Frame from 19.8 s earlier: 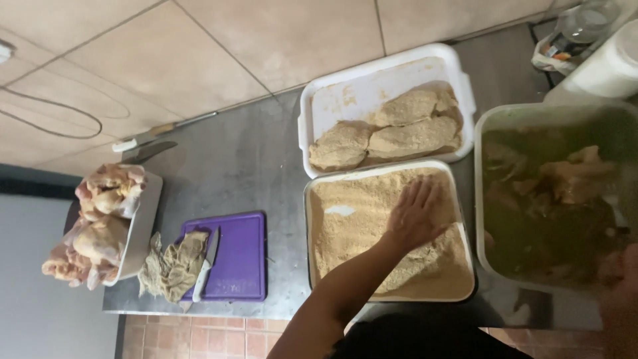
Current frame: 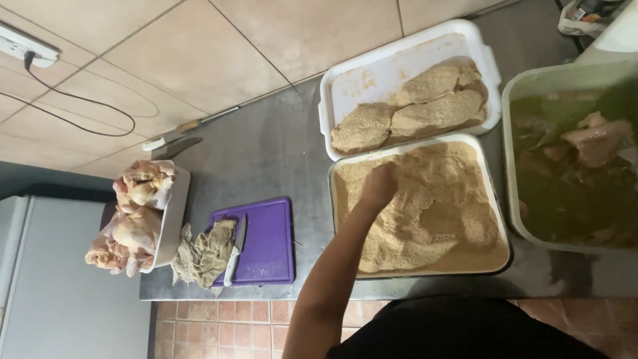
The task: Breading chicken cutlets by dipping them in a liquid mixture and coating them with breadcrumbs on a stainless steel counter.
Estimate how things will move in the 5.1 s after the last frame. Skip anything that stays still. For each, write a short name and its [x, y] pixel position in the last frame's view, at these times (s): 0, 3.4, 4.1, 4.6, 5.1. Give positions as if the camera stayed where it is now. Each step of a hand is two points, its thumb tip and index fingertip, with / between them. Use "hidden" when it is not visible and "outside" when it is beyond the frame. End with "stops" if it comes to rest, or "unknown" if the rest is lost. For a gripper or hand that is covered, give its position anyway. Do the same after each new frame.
breaded chicken cutlet: hidden [401, 214] [376, 125] [362, 123] [355, 130]
raw wet chicken cutlet: [598, 141] [598, 141] [598, 141] [591, 134] [615, 117]
metal fork: hidden hidden hidden [624, 164] outside
left hand: [400, 180]/[398, 179] [393, 195]/[394, 189] [363, 110]/[362, 104] [345, 138]/[335, 122] [345, 215]/[344, 195]

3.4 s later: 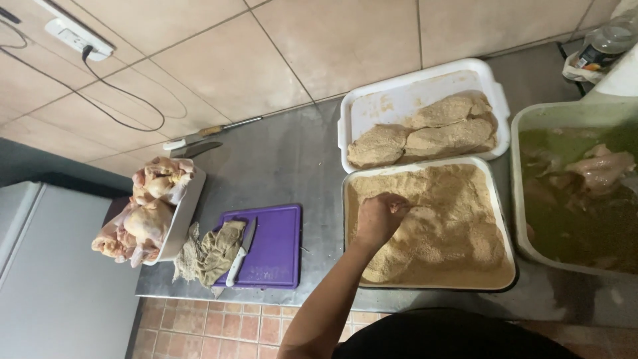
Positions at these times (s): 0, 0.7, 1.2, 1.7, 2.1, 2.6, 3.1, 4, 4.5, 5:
breaded chicken cutlet: [414, 227] [395, 144] [380, 143] [374, 148] stops
raw wet chicken cutlet: [601, 170] [601, 170] [596, 166] [617, 146] [593, 151] [561, 159] [440, 165] [398, 225] [398, 222] [408, 225]
metal fork: hidden hidden [626, 198] outside outside [614, 186] [487, 188] [416, 227] [395, 213] [431, 201]
left hand: [407, 209]/[408, 204] [384, 129]/[384, 124] [362, 156]/[354, 141] [356, 227]/[357, 208] [355, 235]/[353, 218] [359, 238]/[354, 219] [354, 232]/[343, 213] [356, 232]/[346, 212] [353, 232]/[341, 210] [351, 233]/[340, 211]

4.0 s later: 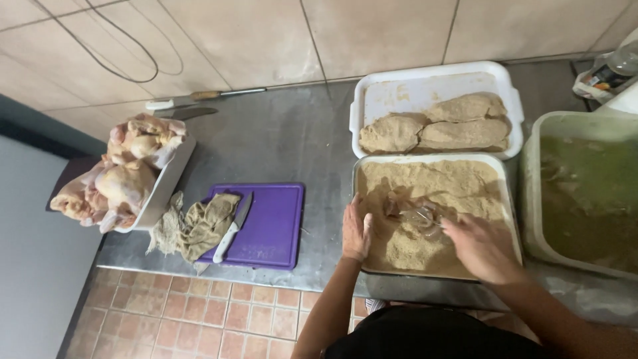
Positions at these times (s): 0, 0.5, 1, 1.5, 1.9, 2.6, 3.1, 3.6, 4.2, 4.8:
raw wet chicken cutlet: [414, 212] [412, 210] [421, 214] [425, 204] [425, 207] [419, 197] [423, 204] [420, 199] [433, 204] [433, 204]
metal fork: [431, 216] [410, 200] [448, 192] [429, 201] [442, 202] [424, 200] [461, 235] [470, 237] [506, 239] [503, 217]
right hand: [459, 236]/[442, 226] [430, 213]/[427, 210] [470, 206]/[467, 202] [438, 212]/[436, 211] [451, 211]/[447, 210] [436, 220]/[422, 202] [485, 248]/[476, 244] [503, 251]/[491, 247] [525, 264]/[519, 259] [506, 249]/[500, 223]

